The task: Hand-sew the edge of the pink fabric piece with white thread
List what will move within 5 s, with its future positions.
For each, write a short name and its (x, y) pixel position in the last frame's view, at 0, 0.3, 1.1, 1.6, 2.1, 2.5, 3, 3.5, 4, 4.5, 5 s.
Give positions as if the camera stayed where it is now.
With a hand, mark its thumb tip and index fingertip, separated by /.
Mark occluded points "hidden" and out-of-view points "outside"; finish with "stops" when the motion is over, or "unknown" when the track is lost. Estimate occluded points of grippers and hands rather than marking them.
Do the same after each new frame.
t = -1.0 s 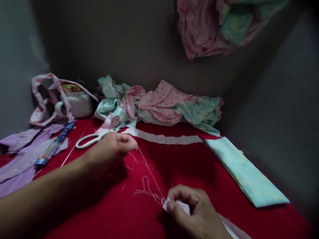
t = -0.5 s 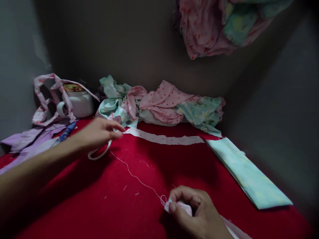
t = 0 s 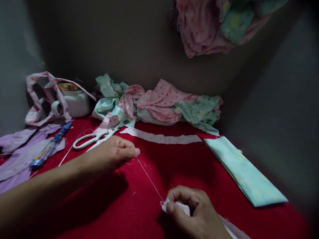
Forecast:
sewing needle with white thread: (138, 159) (130, 148) (158, 200) (158, 199) (159, 201) (161, 203) (164, 197) (167, 196) (166, 199) (161, 193) (159, 191)
left hand: (145, 155)/(121, 158) (132, 142)/(112, 146) (151, 203)/(156, 217) (154, 205)/(157, 222) (151, 206)/(158, 220) (153, 200)/(161, 218) (157, 196)/(160, 207) (157, 193)/(167, 207) (157, 197)/(161, 212) (153, 196)/(153, 213) (151, 195)/(153, 211)
right hand: (164, 206)/(169, 212) (161, 204)/(169, 213) (161, 208)/(165, 215) (161, 206)/(163, 216) (162, 207)/(164, 218) (162, 211)/(162, 220) (164, 206)/(164, 213) (163, 204)/(164, 211) stops

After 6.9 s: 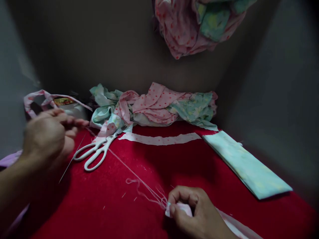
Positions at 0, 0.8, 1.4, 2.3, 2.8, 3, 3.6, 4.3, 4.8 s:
pale pink fabric piece: (184, 209) (184, 209) (182, 210) (181, 216) stops
sewing needle with white thread: (89, 129) (149, 181) (147, 191) (144, 205) (156, 207) (157, 206) (157, 206) (157, 207) (158, 212)
left hand: (81, 124)/(85, 123) (155, 179)/(136, 187) unknown
right hand: (172, 211)/(170, 214) (171, 211)/(170, 215) (166, 209)/(169, 216) (162, 212)/(161, 223) stops

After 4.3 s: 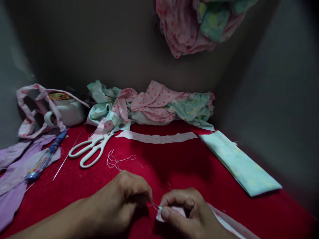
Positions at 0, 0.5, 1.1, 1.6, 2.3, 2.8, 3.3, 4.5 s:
sewing needle with white thread: (154, 204) (154, 208) (155, 206) (156, 213) (158, 200) (170, 213) (106, 138) (140, 159)
left hand: (142, 203)/(141, 217) (141, 204)/(146, 217) (141, 202)/(146, 216) (153, 204)/(155, 223) (154, 191)/(157, 203) (175, 234)/outside (93, 126)/(91, 124) (140, 155)/(135, 163)
right hand: (160, 212)/(156, 221) (158, 210)/(155, 220) (159, 213)/(159, 223) (161, 217)/(159, 223) (158, 203)/(160, 213) (160, 215)/(163, 222) (170, 218)/(166, 223) (170, 216)/(166, 220)

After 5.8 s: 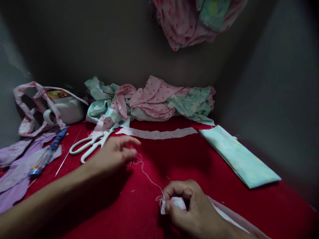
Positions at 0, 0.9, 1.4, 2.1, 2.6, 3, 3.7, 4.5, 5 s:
pale pink fabric piece: (178, 203) (177, 204) (178, 205) (177, 208) (178, 206) (171, 191) (168, 197) (180, 194) (180, 192)
sewing needle with white thread: (139, 160) (138, 156) (133, 155) (154, 188) (136, 169) stops
left hand: (141, 153)/(140, 152) (141, 149)/(125, 157) (133, 148)/(122, 154) (156, 191)/(155, 191) (162, 206)/(163, 218) unknown
right hand: (168, 210)/(164, 212) (166, 208)/(162, 212) (164, 209)/(161, 213) (163, 206)/(159, 212) (164, 202)/(158, 205) (172, 198)/(170, 186) (169, 189)/(178, 203) (160, 205)/(161, 198) (162, 197)/(162, 196)

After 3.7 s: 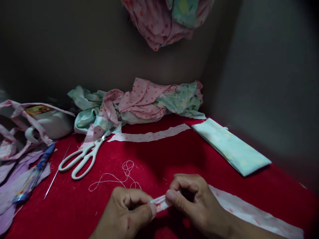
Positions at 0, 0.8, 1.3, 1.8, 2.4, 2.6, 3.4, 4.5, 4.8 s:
pale pink fabric piece: (163, 202) (175, 197) (175, 194) stops
sewing needle with white thread: (127, 179) (127, 179) (127, 179) (145, 186) (142, 184) (136, 178) (133, 177) (132, 178) (131, 178)
left hand: (157, 208)/(156, 225) (160, 206)/(160, 220) (159, 199)/(158, 193) (149, 175)/(144, 188) (145, 169)/(139, 181) (142, 168)/(138, 165) (140, 162)/(133, 173) unknown
right hand: (163, 194)/(174, 206) (155, 212)/(157, 205) (157, 203)/(158, 202) (156, 206)/(158, 205) (160, 203)/(158, 204) (160, 201)/(159, 204) (158, 203)/(158, 205) (159, 201)/(159, 204) (158, 204)/(158, 202)

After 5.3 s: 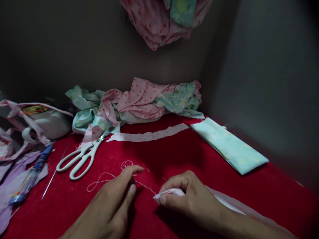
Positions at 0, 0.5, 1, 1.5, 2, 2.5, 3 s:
sewing needle with white thread: (137, 181) (153, 201) (151, 199) (153, 199) stops
left hand: (143, 189)/(146, 186) (142, 203)/(146, 224) (144, 202)/(143, 228) (146, 201)/(147, 224) (146, 200)/(148, 224) (147, 204)/(155, 221) (150, 201)/(158, 215)
right hand: (157, 199)/(156, 205) (158, 199)/(158, 205) (157, 199)/(157, 205) (159, 200)/(157, 205) (158, 200)/(158, 206) (161, 202)/(160, 207) (162, 202)/(158, 208)

